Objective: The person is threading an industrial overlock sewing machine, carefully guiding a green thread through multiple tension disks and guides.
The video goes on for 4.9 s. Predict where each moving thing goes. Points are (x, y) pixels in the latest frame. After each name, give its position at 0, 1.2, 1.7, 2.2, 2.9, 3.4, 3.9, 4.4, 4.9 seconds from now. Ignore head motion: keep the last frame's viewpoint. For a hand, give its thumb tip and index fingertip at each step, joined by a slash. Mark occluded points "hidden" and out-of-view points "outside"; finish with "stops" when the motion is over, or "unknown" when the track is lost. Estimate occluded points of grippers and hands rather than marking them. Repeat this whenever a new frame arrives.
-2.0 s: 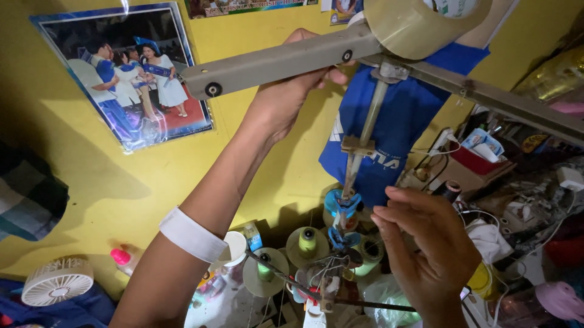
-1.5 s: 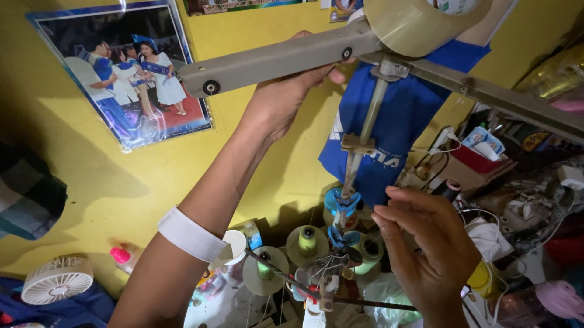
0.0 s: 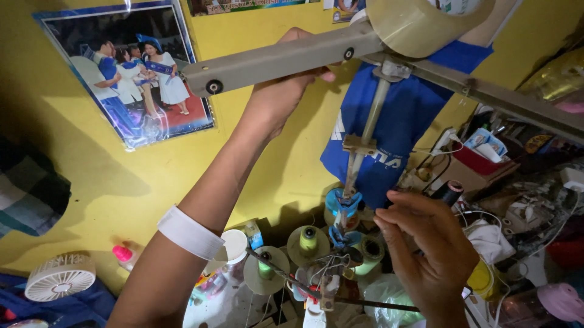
green sewing thread: (336, 75) (344, 71) (337, 75) (335, 76) (335, 72) (340, 72) (348, 66) (359, 154) (350, 152)
left hand: (322, 65)/(323, 55) (338, 61)/(338, 56) (332, 70)/(336, 73) (329, 73)/(333, 69) (327, 68)/(323, 55) (335, 62)/(334, 57) (336, 62)/(347, 61) (343, 139)/(341, 142) (346, 148)/(339, 158)
right hand: (378, 220)/(384, 209) (381, 220)/(386, 210) (379, 221)/(384, 210) (375, 220)/(380, 210) (375, 221)/(379, 212) (378, 223)/(382, 212) (378, 224)/(381, 212) (358, 176)/(377, 150) (355, 151)/(356, 143)

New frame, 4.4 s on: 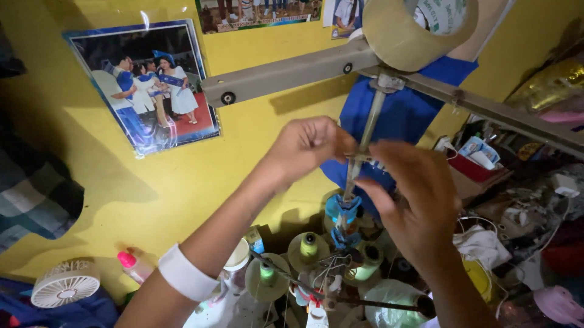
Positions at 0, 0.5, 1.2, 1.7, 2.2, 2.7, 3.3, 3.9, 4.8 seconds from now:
green sewing thread: (358, 159) (350, 158) (350, 156) (358, 151) (355, 173) (352, 176) (351, 175) (351, 175) (351, 78)
left hand: (343, 146)/(341, 149) (346, 154)/(340, 163) (343, 164)/(346, 157) (340, 141)/(341, 139) (327, 87)/(334, 80) (332, 74)/(329, 70) (338, 74)/(329, 71) (338, 77)/(338, 69) (339, 79)/(343, 76)
right hand: (357, 180)/(375, 155) (354, 157)/(356, 149) (358, 155)/(355, 150) (375, 155)/(376, 153) (364, 171)/(368, 168) (360, 175)/(360, 171) (361, 174)/(359, 170) (360, 174)/(360, 170) (360, 73)/(369, 54)

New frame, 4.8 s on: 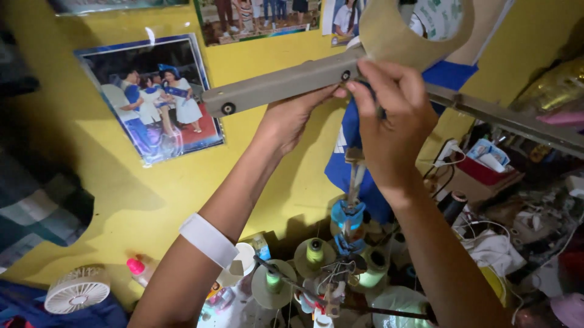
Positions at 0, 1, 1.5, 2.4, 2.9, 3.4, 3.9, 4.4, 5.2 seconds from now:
green sewing thread: (348, 84) (340, 184) outside outside outside outside outside outside outside
left hand: (336, 85)/(341, 82) (282, 161)/(298, 137) outside (294, 280)/(293, 284) outside outside (265, 303)/(271, 315) outside outside
right hand: (356, 79)/(363, 61) (349, 177)/(350, 185) outside outside outside outside outside outside (303, 327)/outside

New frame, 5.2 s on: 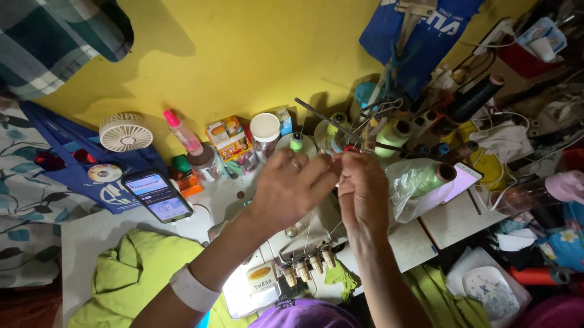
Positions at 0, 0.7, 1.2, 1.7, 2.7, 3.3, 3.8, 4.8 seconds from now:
green sewing thread: (337, 164) (357, 198) (349, 182) (342, 156) (348, 190) (324, 139) (327, 132) (320, 221)
left hand: (332, 171)/(328, 175) (317, 216)/(320, 215) (344, 189)/(354, 162) (325, 117)/(326, 119) (313, 108)/(322, 116) (318, 119)/(321, 123) (329, 116)/(322, 123) (290, 206)/(316, 207)
right hand: (344, 159)/(344, 167) (363, 174)/(367, 169) (355, 176)/(354, 175) (352, 163)/(351, 162) (353, 190)/(353, 188) (327, 159)/(327, 144) (325, 135)/(332, 124) (327, 230)/(326, 229)

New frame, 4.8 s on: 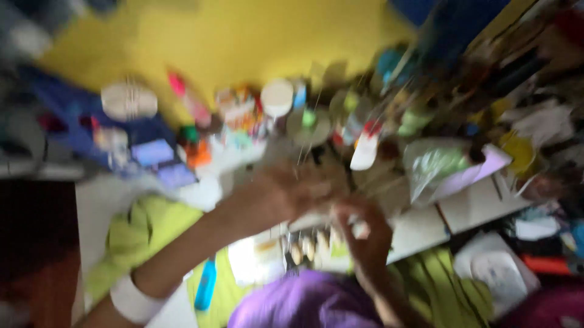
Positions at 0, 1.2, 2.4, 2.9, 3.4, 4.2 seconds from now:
green sewing thread: (334, 204) (339, 265) (328, 299) outside outside outside
left hand: (303, 188)/(331, 191) (278, 234)/(276, 237) (308, 315)/(319, 312) outside/(347, 325) outside (308, 273)/(308, 269)
right hand: (340, 213)/(339, 212) (337, 278)/(338, 279) (328, 325)/(327, 326) outside outside outside

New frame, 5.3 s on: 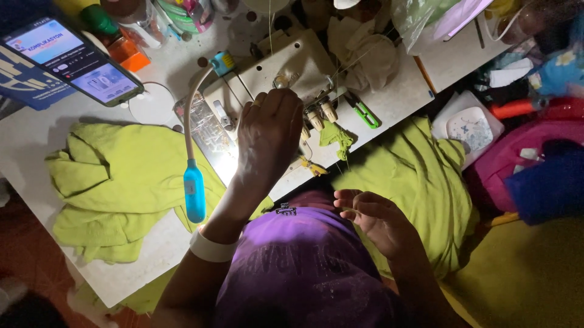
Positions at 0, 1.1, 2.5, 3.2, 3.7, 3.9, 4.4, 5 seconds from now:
green sewing thread: (349, 180) (373, 154) (347, 142) (350, 136) (340, 133) (338, 133) (330, 129) (334, 112)
left hand: (295, 105)/(296, 107) (357, 153)/(362, 149) (341, 141)/(345, 141) (343, 137)/(345, 139) (331, 137)/(334, 136) (327, 132)/(329, 132) (325, 134)/(325, 134) (334, 136)/(324, 112)
right hand: (361, 206)/(357, 212) (387, 156)/(389, 156) (351, 150)/(350, 156) (356, 131)/(358, 132) (364, 119)/(368, 116) (353, 137)/(352, 137) (335, 132)/(334, 128) (374, 118)/(360, 112)

